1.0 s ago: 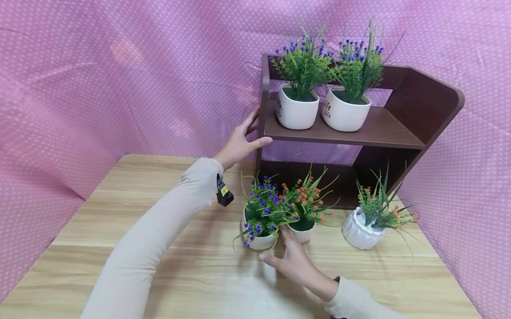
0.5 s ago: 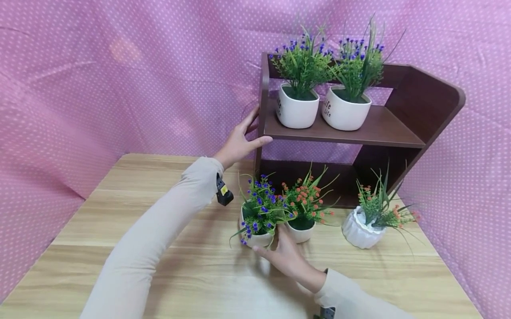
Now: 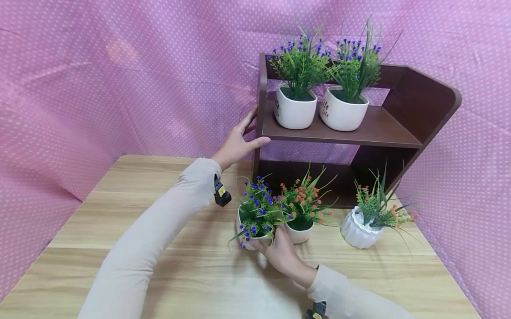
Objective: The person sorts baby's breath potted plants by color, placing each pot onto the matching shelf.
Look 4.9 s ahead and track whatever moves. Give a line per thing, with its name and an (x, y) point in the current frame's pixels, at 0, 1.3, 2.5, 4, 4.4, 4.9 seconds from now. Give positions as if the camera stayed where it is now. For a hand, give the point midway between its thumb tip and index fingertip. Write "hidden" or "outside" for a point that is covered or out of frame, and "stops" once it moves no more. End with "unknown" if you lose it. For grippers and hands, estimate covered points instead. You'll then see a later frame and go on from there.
purple-flowered plant in white pot: (256, 223) (257, 228) (288, 212) (395, 125) (406, 111) (400, 101)
right hand: (253, 226) (257, 237) (288, 230) (388, 142) (396, 124) (390, 112)

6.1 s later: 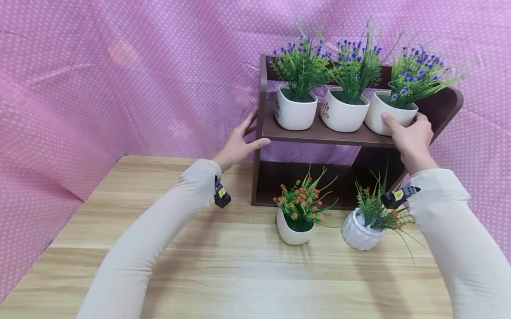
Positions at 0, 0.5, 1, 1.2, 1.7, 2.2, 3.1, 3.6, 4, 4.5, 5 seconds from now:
orange-flowered plant in smooth white pot: (298, 218) (298, 218) (298, 218) (298, 218) (298, 218) (298, 218) (298, 218) (298, 217) (298, 217) (299, 214) (298, 202)
right hand: (393, 112) (392, 116) (400, 124) (395, 131) (369, 159) (342, 191) (310, 225) (296, 225) (293, 227) (297, 221) (297, 208)

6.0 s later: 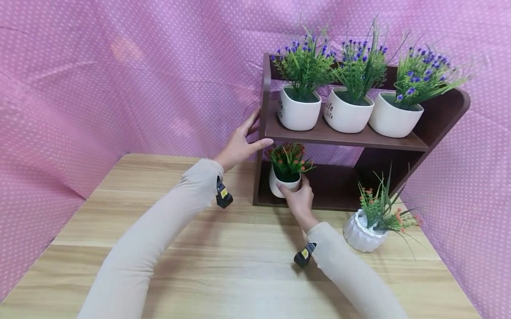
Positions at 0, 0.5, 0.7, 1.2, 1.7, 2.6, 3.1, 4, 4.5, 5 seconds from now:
right hand: (284, 178) (282, 176) (282, 177) (282, 178) (282, 177) (296, 189) (318, 205) (353, 234) (376, 244) (372, 233)

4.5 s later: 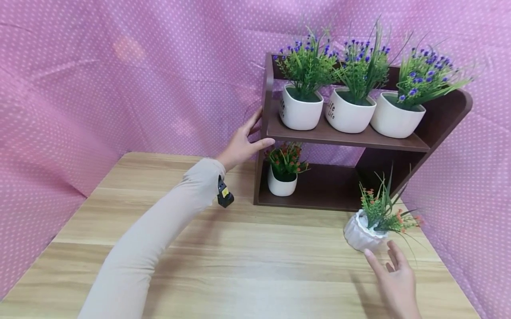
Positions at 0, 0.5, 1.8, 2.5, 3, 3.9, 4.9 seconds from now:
orange-flowered plant in ribbed white pot: (370, 225) (370, 226) (370, 226) (369, 226) (361, 211) (346, 174) (336, 173)
right hand: (377, 244) (373, 234) (367, 230) (363, 232) (353, 215) (341, 177) (332, 176)

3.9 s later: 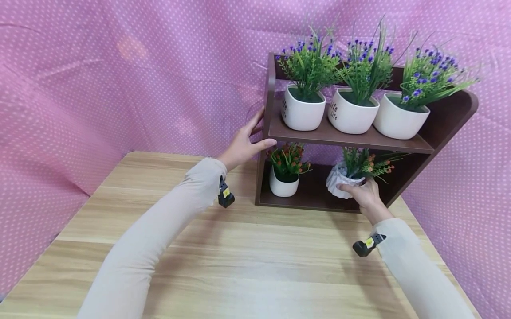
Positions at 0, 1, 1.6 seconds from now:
orange-flowered plant in ribbed white pot: (348, 175) (338, 174) (337, 175)
right hand: (343, 178) (335, 176) (332, 178)

